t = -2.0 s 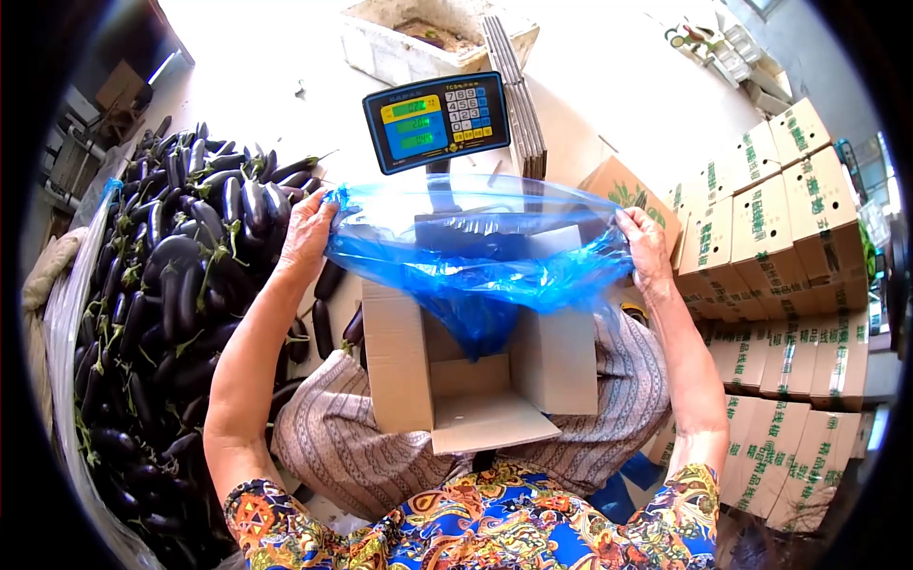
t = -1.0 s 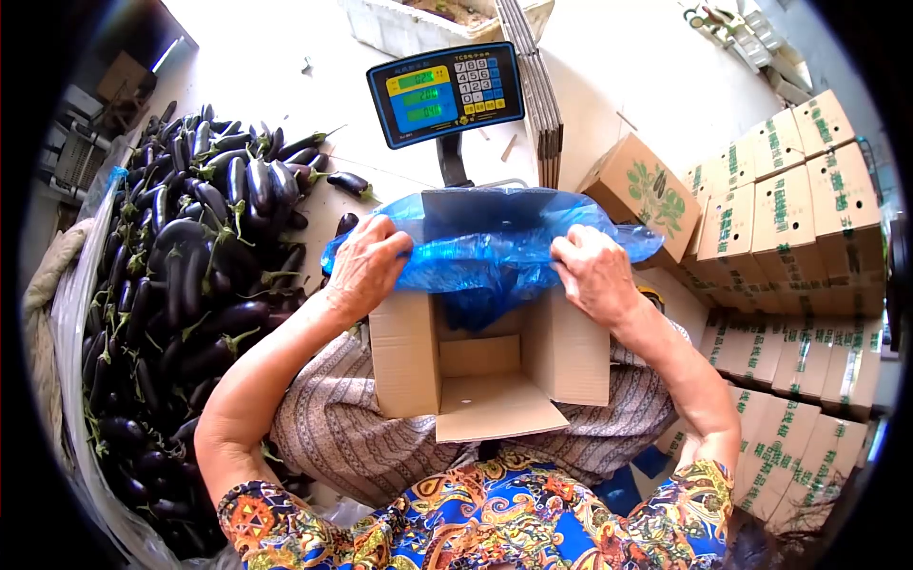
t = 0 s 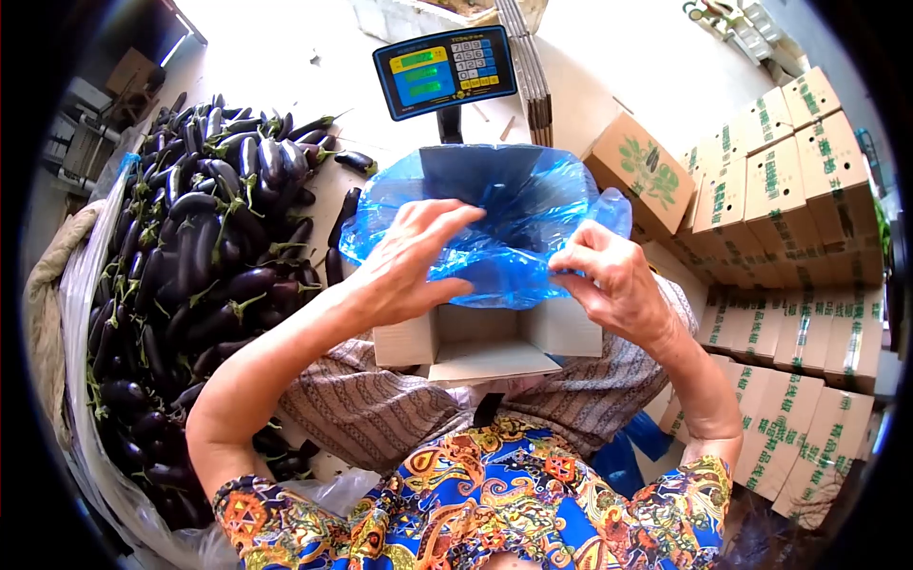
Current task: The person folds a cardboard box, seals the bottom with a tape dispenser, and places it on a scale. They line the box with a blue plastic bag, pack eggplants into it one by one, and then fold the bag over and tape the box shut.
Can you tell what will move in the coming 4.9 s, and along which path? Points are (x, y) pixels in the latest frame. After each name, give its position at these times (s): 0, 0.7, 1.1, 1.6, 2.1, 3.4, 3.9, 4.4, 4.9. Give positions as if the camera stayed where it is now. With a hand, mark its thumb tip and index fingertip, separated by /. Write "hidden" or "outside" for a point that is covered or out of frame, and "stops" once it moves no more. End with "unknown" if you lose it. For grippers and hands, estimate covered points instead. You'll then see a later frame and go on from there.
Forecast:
blue plastic bag: (485, 231) (483, 285) (483, 267) (483, 269) (477, 266) (488, 260) (490, 258) (512, 274) (498, 258)
open cardboard box: (485, 292) (485, 292) (485, 292) (485, 292) (480, 270) (505, 265) stops
left hand: (463, 283)/(479, 211) (401, 413)/(410, 397) (412, 419)/(417, 404) (358, 317)/(363, 283) (407, 307)/(399, 243) (463, 267)/(483, 240) (389, 222)/(399, 214) (400, 237)/(409, 219) (346, 239)/(327, 217)
right hand: (559, 277)/(556, 266) (585, 415)/(581, 414) (580, 371)/(578, 363) (599, 284)/(613, 255) (527, 283)/(544, 260) (508, 275)/(505, 256) (552, 252)/(551, 250) (493, 326)/(490, 320) (463, 268)/(456, 262)

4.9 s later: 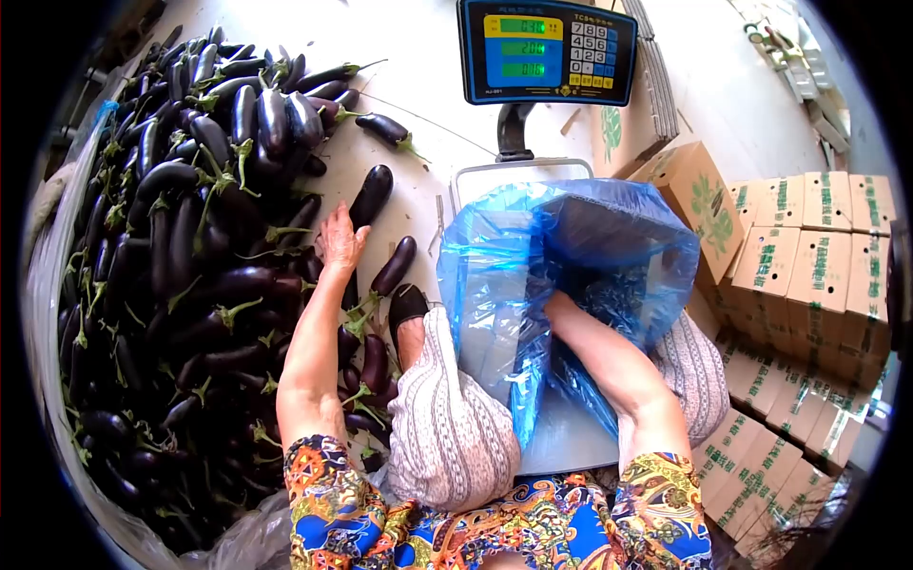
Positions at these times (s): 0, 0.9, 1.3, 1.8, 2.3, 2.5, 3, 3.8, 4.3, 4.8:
thick dark eggplant: (371, 195) (639, 292) (585, 258) hidden hidden hidden hidden hidden hidden hidden
large glossy eggplant: (272, 121) (272, 121) (272, 121) (272, 121) (272, 121) (269, 113) (271, 126) (568, 310) (547, 283) hidden
plump long-stemmed eggplant: (304, 118) (304, 118) (304, 118) (304, 118) (304, 118) (304, 118) (304, 118) (304, 118) (416, 217) (345, 168)
left hand: (364, 230)/(342, 199) (524, 316)/(558, 273) (335, 282)/(330, 270) (344, 304)/(337, 292) (307, 217)/(295, 201) (291, 131)/(262, 116) (239, 164)/(247, 147) (376, 155)/(368, 129) (430, 189)/(419, 167) (347, 195)/(333, 164)
right hand: (511, 292)/(503, 282) (666, 290)/(648, 257) (569, 271)/(593, 244) (591, 271)/(590, 254) (490, 318)/(483, 303) (497, 316)/(489, 304) (584, 252)/(567, 226) (556, 312)/(565, 297) (527, 311)/(525, 278) (559, 290)/(557, 296)

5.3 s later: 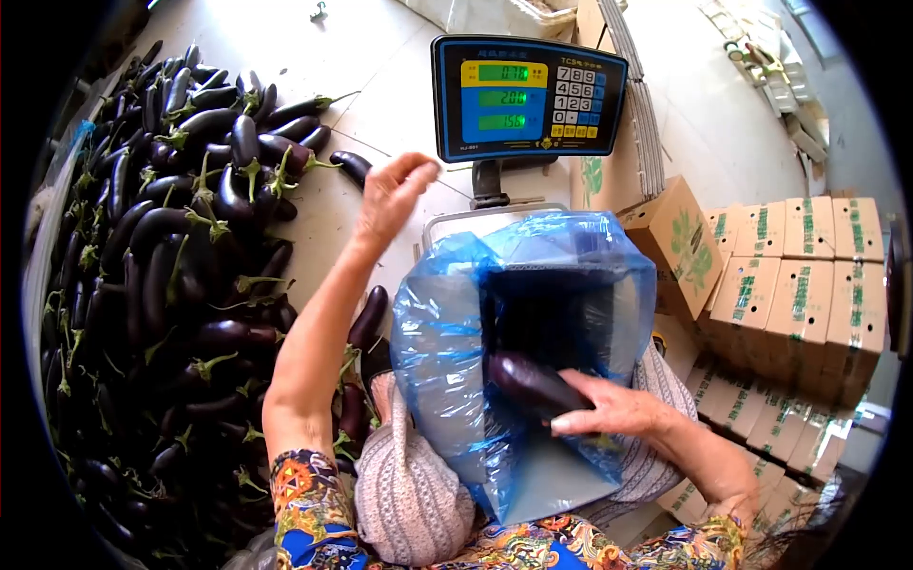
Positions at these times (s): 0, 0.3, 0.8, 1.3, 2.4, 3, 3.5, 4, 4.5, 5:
plump long-stemmed eggplant: (535, 385) (557, 346) (529, 329) (525, 331) hidden hidden hidden hidden hidden hidden
dark green-stemmed eggplant: hidden hidden hidden hidden (400, 229) (361, 288) (607, 457) (569, 397) hidden hidden
left hand: (434, 170)/(438, 166) (457, 185)/(458, 157) (414, 194)/(412, 193) (448, 187)/(443, 182) (385, 307)/(379, 307) (324, 341)/(328, 349) outside/(351, 495) (316, 378)/(324, 373) (269, 383)/(258, 366) (168, 316)/(138, 302)
right hand: (554, 431)/(545, 398) (556, 376)/(552, 369) (516, 347)/(537, 310) (521, 345)/(544, 303) (513, 332)/(533, 313) (530, 353)/(533, 302) (581, 481)/(637, 402) (548, 373)/(572, 328) (537, 364)/(548, 310) (544, 370)/(545, 314)

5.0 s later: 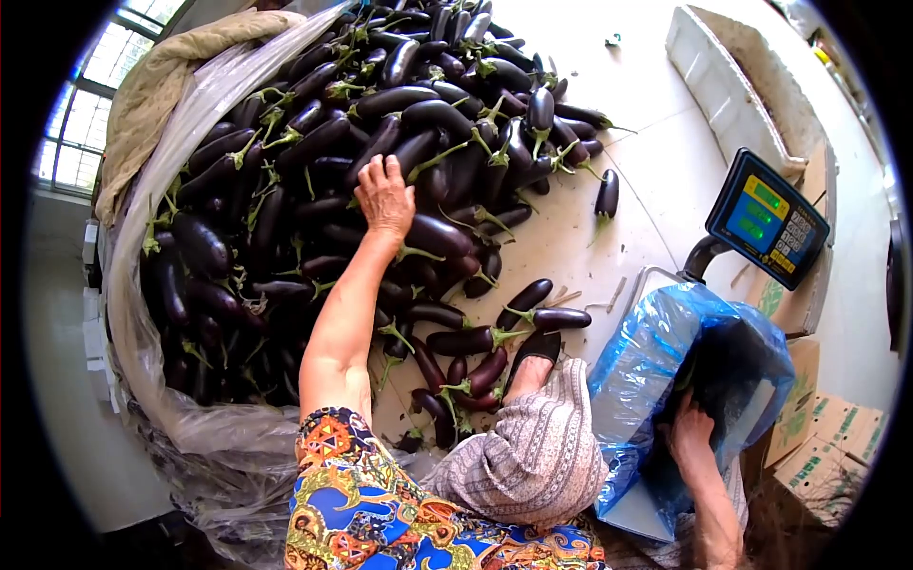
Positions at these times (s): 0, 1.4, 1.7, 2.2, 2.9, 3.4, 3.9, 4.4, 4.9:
long dark eggplant: (408, 157) (664, 437) (665, 421) hidden hidden hidden hidden hidden hidden
long purple eggplant: (375, 147) (375, 147) (375, 147) (389, 149) (716, 403) (652, 466) (648, 464) (671, 447) (635, 432)
left hand: (407, 187)/(392, 156) (509, 294)/(513, 285) (517, 299)/(522, 285) (401, 167)/(384, 143) (687, 419)/(714, 378) (670, 444)/(698, 444) (620, 477)/(631, 471) (711, 435)/(754, 402) (696, 410)/(711, 396)
right hand: (663, 428)/(693, 384) (668, 415)/(696, 397) (662, 407)/(678, 382) (663, 381)/(673, 370) (763, 391)/(765, 364) (702, 437)/(700, 421) (648, 485)/(656, 448) (680, 469)/(680, 434) (643, 449)/(646, 448)

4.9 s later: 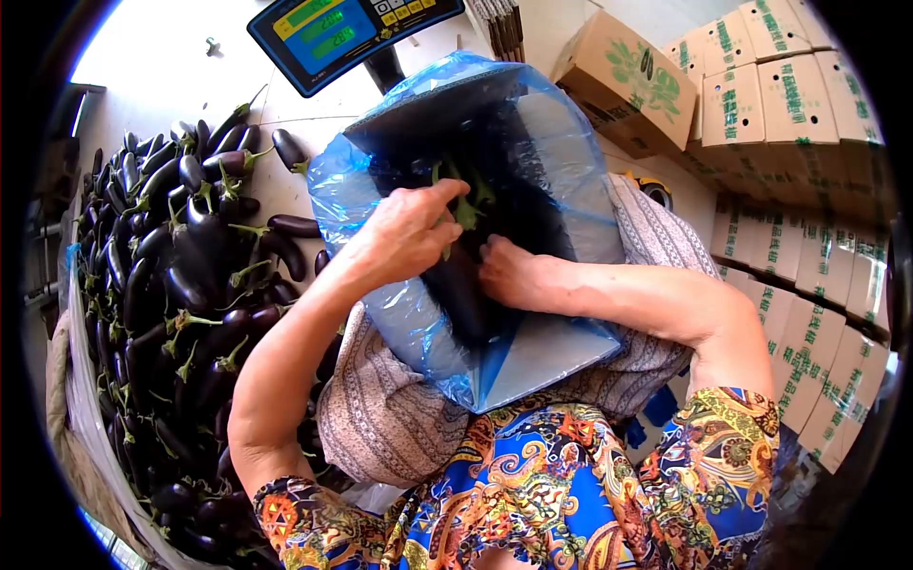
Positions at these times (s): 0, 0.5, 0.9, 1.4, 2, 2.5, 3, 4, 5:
curved dark eggplant: (285, 254) (285, 254) (285, 254) (285, 254) (285, 254) (285, 254) (283, 254) (491, 277) (504, 285)
left hand: (452, 228)/(464, 193) (456, 240)/(454, 225) (459, 249)/(451, 249) (264, 246)/(261, 219) (317, 217)/(305, 203) (291, 207)/(274, 199) (272, 272)/(263, 251) (460, 318)/(454, 273) (459, 296)/(461, 286)
right hand: (502, 286)/(509, 279) (508, 247)/(493, 227) (488, 227)/(462, 193) (484, 248)/(463, 213) (494, 271)/(474, 237) (491, 259)/(468, 225) (509, 185)/(496, 146) (526, 177)/(528, 160) (534, 276)/(529, 273)

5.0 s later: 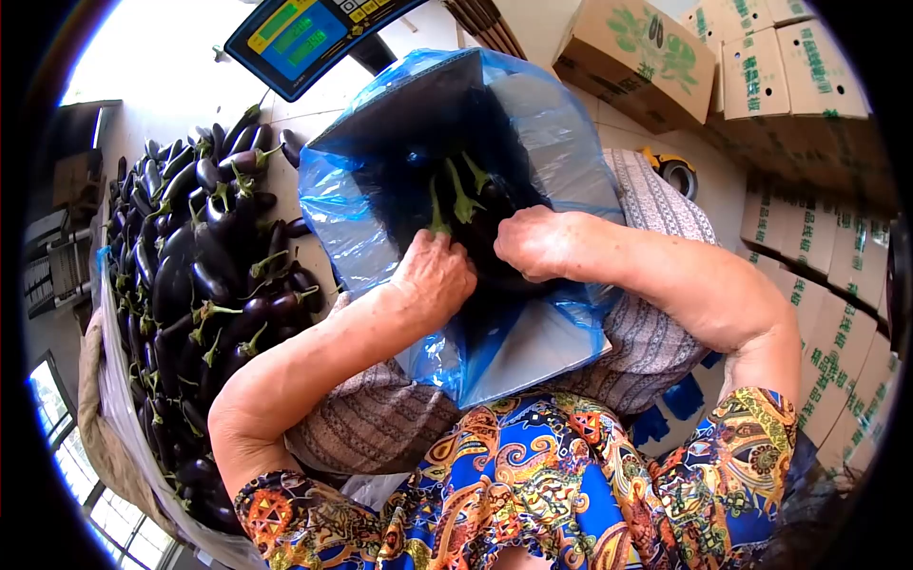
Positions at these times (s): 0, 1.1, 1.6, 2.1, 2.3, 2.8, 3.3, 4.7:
curved dark eggplant: (496, 274) (494, 292) (490, 295) (485, 298) (485, 298) (485, 298) hidden hidden
medium purple eggplant: (348, 340) (348, 340) (348, 340) (347, 332) (306, 334) (360, 254) (422, 220) (413, 228)
left hand: (448, 286)/(451, 275) (436, 256)/(446, 237) (332, 374)/(328, 367) (360, 334)/(336, 320) (295, 336)/(278, 318) (364, 317)/(332, 271) (319, 299)/(316, 284) (202, 293)/(202, 294)
right hand: (527, 265)/(522, 261) (508, 293)/(506, 279) (484, 296)/(483, 269) (444, 293)/(441, 265) (409, 256)/(408, 225) (396, 165)/(363, 212) (393, 219)/(403, 163) (404, 214)/(406, 173)

